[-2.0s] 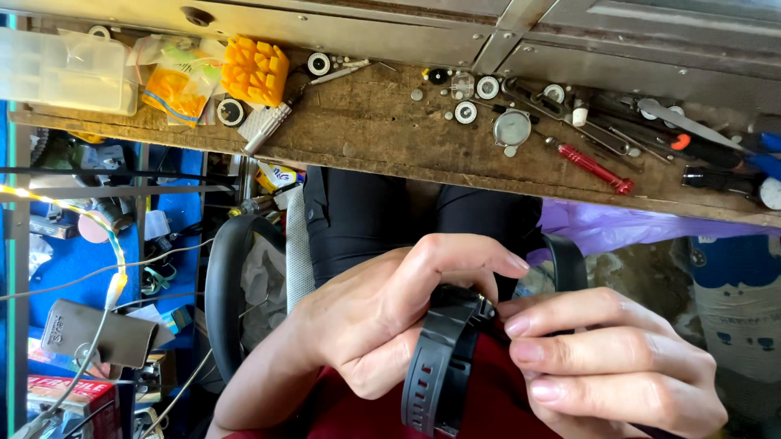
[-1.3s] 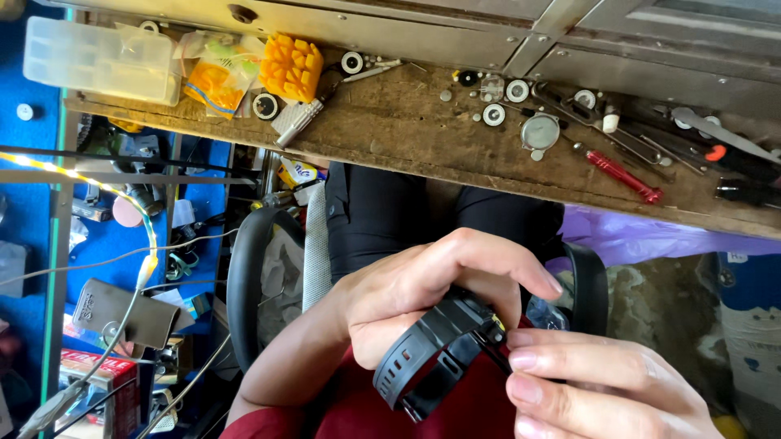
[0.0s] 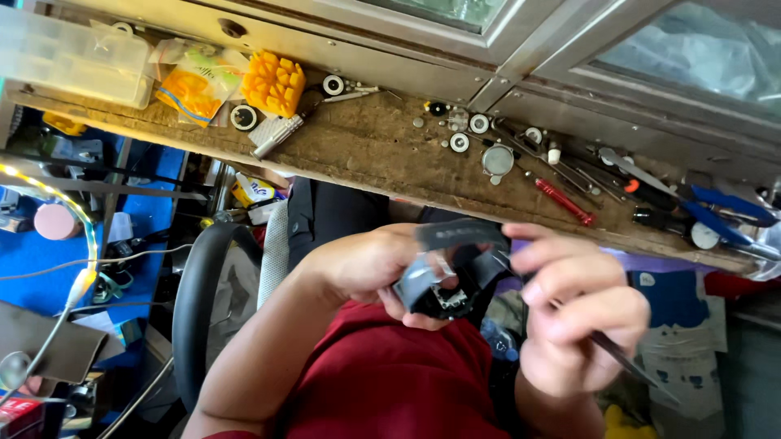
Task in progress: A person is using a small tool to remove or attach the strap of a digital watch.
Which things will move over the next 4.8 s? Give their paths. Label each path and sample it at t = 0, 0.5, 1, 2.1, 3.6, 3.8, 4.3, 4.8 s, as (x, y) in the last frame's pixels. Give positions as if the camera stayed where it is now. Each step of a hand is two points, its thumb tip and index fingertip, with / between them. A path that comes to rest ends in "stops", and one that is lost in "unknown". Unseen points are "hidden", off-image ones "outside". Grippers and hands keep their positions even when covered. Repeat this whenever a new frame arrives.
black digital watch with yellow accents: (449, 287) (456, 293) (470, 262) (502, 274) (517, 283) (516, 297) (525, 301) (532, 308)
black tweezers: (596, 335) (555, 262) (594, 297) (622, 425) outside (641, 428) (691, 346) (664, 346)
left hand: (451, 276)/(487, 270) (454, 288)/(503, 261) (436, 238)/(462, 208) (477, 273)/(495, 225) (521, 336)/(506, 236) (514, 342)/(503, 253) (521, 350)/(514, 255) (528, 360)/(525, 266)
right hand: (554, 314)/(561, 324) (520, 263)/(527, 228) (556, 282)/(561, 275) (613, 368)/(608, 345) (606, 430)/(602, 385) outside/(634, 390) outside/(739, 354) (672, 351)/(669, 345)

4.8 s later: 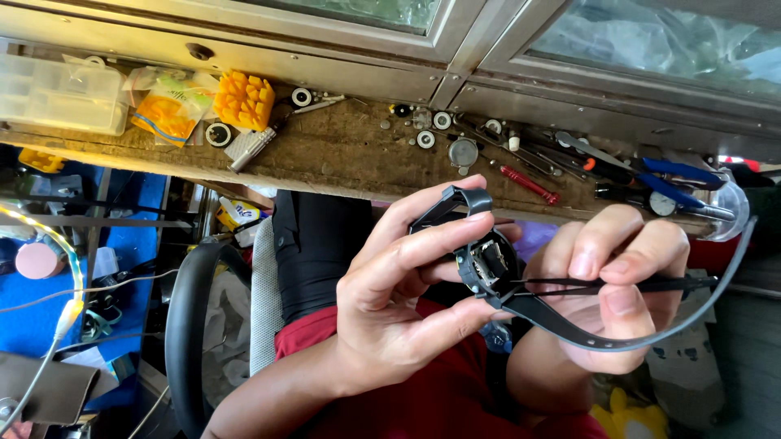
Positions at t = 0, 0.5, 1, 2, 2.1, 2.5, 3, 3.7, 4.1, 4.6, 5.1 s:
black digital watch with yellow accents: (489, 263) (491, 264) (490, 262) (497, 287) (499, 287) (496, 289) (493, 290) (486, 274) (482, 269) (483, 268) (474, 268)
black tweezers: (610, 285) (601, 278) (584, 268) (559, 265) (558, 264) (553, 262) (549, 250) (532, 245) (524, 243) (530, 240) (613, 245)
left hand: (491, 312)/(479, 227) (498, 310)/(484, 228) (494, 307)/(480, 228) (500, 322)/(487, 280) (501, 328)/(490, 285) (496, 331)/(494, 291) (484, 329)/(492, 301) (481, 308)/(486, 290) (479, 304)/(480, 286) (479, 305)/(481, 283) (468, 301)/(468, 278)
right hand: (617, 288)/(615, 284) (601, 283)/(600, 276) (588, 270)/(584, 268) (576, 259)/(570, 256) (577, 256)/(567, 254) (568, 253)/(559, 252) (554, 240)/(550, 235) (539, 229)/(534, 231) (531, 228)/(525, 229) (537, 222)/(532, 235) (637, 235)/(624, 224)

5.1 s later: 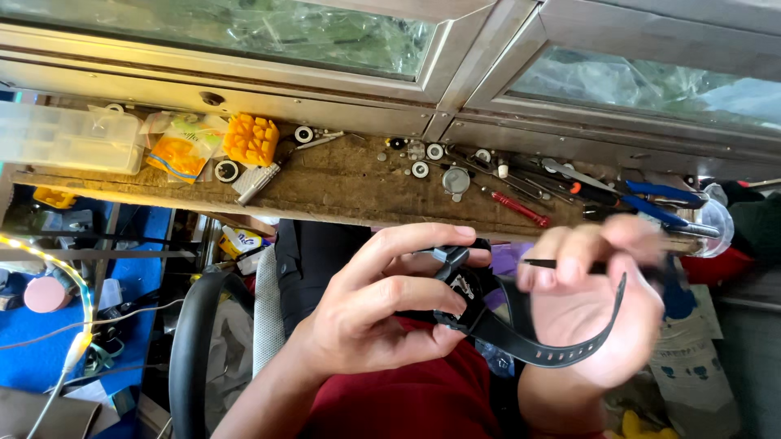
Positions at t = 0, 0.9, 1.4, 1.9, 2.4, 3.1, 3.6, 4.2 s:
black digital watch with yellow accents: (463, 294) (462, 310) (460, 313) (459, 314) (458, 313) (460, 313) (467, 311) (401, 265)
black tweezers: (592, 268) (590, 328) (590, 324) (586, 334) (575, 325) (581, 295) (577, 266) hidden
left hand: (459, 325)/(457, 303) (467, 333)/(467, 302) (465, 338)/(464, 303) (466, 338)/(466, 302) (467, 341)/(461, 308) (465, 340)/(461, 308) (470, 337)/(460, 297) (418, 302)/(364, 214)
right hand: (613, 258)/(600, 249) (481, 323)/(481, 299) (484, 332)/(482, 304) (481, 327)/(477, 310) (475, 319)/(483, 308) (481, 310)/(485, 291) (486, 287)/(492, 282) (580, 202)/(555, 178)

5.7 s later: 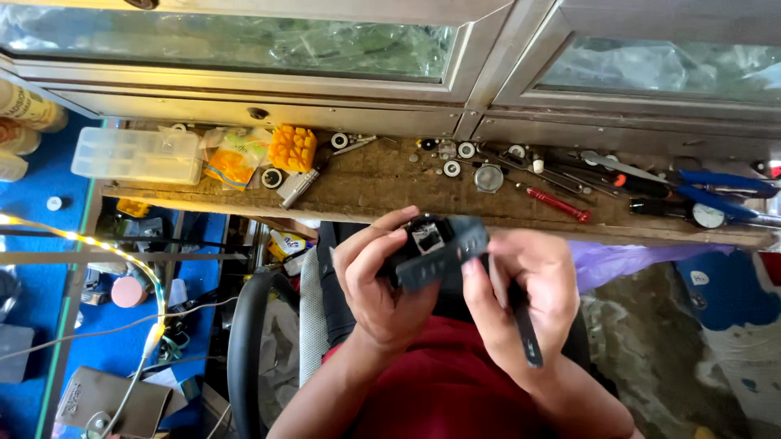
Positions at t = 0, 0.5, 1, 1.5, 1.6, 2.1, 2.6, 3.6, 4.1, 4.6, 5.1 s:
black digital watch with yellow accents: (430, 240) (450, 225) (477, 218) (480, 228) (480, 229) (468, 226) (476, 236) (475, 237) (469, 235) (468, 237) (460, 228)
black tweezers: (522, 317) (543, 282) (551, 249) (552, 258) (564, 252) (571, 279) (574, 276) (533, 316) (528, 310) (549, 313) (568, 291)
left hand: (443, 249)/(397, 241) (440, 236)/(429, 222) (477, 262)/(459, 233) (477, 249)/(482, 198) (472, 239)/(488, 205) (456, 245)/(455, 199) (466, 259)/(468, 208) (466, 261)/(473, 216) (459, 256)/(465, 215) (459, 246)/(467, 213) (457, 240)/(457, 213)
right hand: (472, 259)/(495, 252) (499, 243)/(509, 191) (496, 225)/(489, 196) (487, 234)/(476, 228) (491, 229)/(481, 216) (490, 231)/(497, 225) (488, 239)/(496, 235) (496, 239)/(493, 236) (491, 235)/(487, 236) (517, 247)/(513, 241) (552, 257)/(534, 256)

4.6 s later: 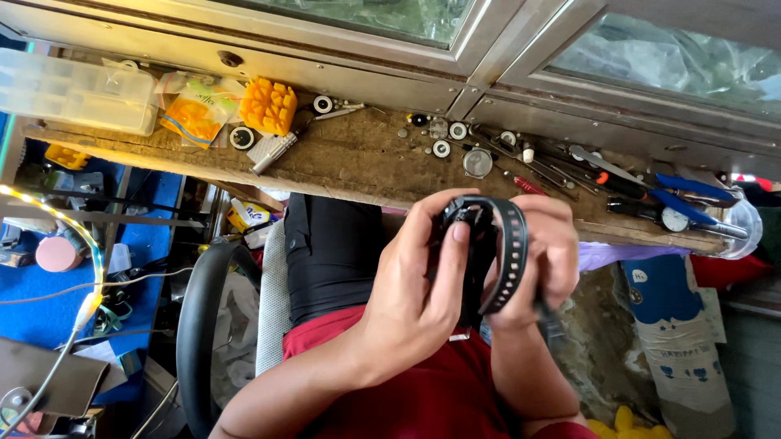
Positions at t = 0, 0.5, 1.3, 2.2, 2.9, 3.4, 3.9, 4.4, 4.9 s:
black digital watch with yellow accents: (469, 219) (459, 209) (451, 206) (465, 208) (461, 207) (465, 206) (460, 208) (451, 200) (457, 191)
black tweezers: (542, 305) (564, 283) (523, 255) (545, 263) (531, 266) (540, 265) (534, 267) (579, 288) (548, 243)
left hand: (460, 228)/(469, 194) (456, 221)/(456, 193) (452, 223)/(453, 179) (461, 225)/(465, 179) (459, 224)/(464, 179) (464, 226)/(466, 178) (460, 227)/(465, 180) (452, 213)/(461, 176) (430, 207)/(478, 184)
right hand: (516, 234)/(510, 227) (553, 247)/(532, 245) (486, 225)/(505, 221) (488, 220)/(505, 220) (481, 219)/(487, 228) (484, 221)/(491, 223) (474, 225)/(488, 233) (531, 229)/(516, 216) (515, 217)/(478, 195)

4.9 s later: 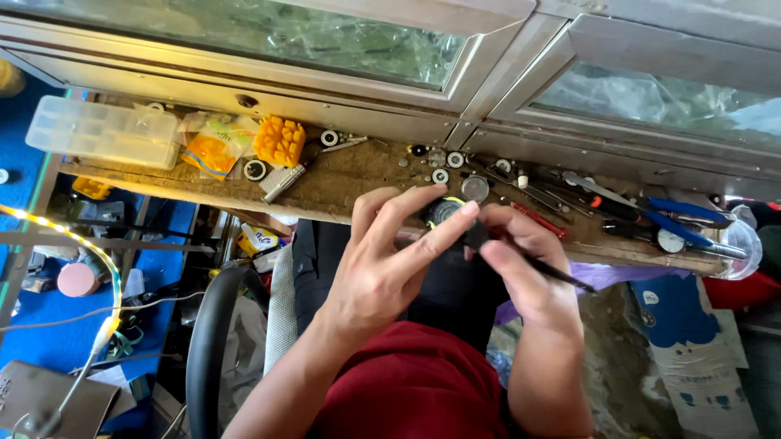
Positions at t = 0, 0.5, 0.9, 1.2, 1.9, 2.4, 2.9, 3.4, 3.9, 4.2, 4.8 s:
black tweezers: (539, 265) (525, 257) (523, 261) (512, 265) (514, 257) (507, 253) (524, 246) (522, 245) (511, 261) (514, 263) (512, 267)
left hand: (426, 232)/(468, 211) (436, 222)/(450, 190) (429, 237)/(424, 204) (444, 232)/(444, 220) (426, 222)/(434, 208) (426, 221)/(432, 206) (439, 233)/(443, 215) (435, 233)/(432, 215) (427, 235)/(430, 217) stops
right hand: (507, 240)/(472, 220) (478, 243)/(472, 233) (471, 236)/(469, 228) (461, 232)/(456, 230) (456, 232)/(449, 232) (444, 244)/(455, 221) (454, 253)/(459, 228) (453, 246)/(460, 207) (443, 249)/(477, 211) (440, 248)/(474, 213) (440, 254)/(469, 225)

